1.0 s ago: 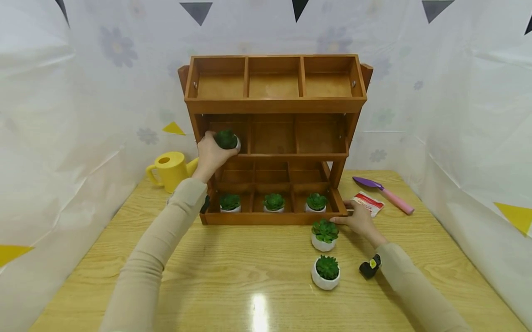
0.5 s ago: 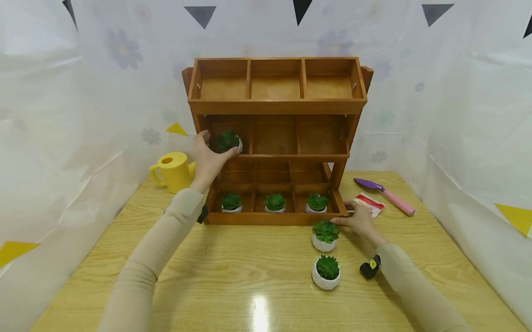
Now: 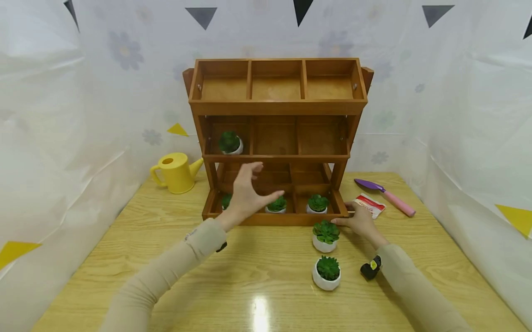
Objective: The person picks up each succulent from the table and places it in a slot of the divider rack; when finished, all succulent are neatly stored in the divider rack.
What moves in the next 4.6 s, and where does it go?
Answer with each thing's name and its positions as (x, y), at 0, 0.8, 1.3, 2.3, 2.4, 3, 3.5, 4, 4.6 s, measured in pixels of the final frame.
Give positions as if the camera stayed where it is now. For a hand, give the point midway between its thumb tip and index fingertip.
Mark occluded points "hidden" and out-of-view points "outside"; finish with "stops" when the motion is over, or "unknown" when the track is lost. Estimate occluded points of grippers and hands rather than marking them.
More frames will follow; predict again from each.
succulent in white pot: (327, 274) (327, 274) (327, 274) (328, 274) (328, 275) (328, 277) (322, 267) (306, 235) (290, 174)
left hand: (275, 179) (330, 261) (330, 269) (331, 275) (331, 274) (330, 278) (326, 267) (312, 237) (298, 174)

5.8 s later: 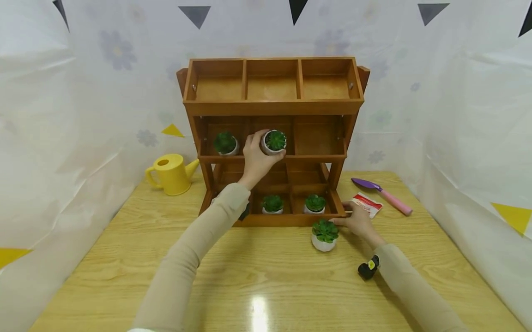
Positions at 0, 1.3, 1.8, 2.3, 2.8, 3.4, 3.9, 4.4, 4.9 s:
left hand: (280, 140) (278, 143) (277, 143) (277, 145) (278, 145) (277, 143) (318, 203) (327, 232) (327, 238)

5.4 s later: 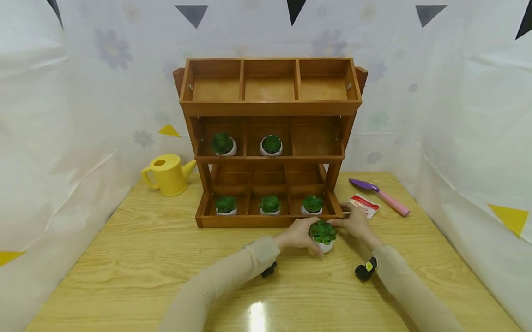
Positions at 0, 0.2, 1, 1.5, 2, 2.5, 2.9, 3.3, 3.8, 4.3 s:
leafy succulent in white pot: (322, 236) (323, 235) (325, 231) (324, 206) (321, 175) (323, 154) (321, 145) stops
left hand: (327, 239) (327, 240) (327, 229) (328, 208) (327, 175) (329, 153) (327, 143) stops

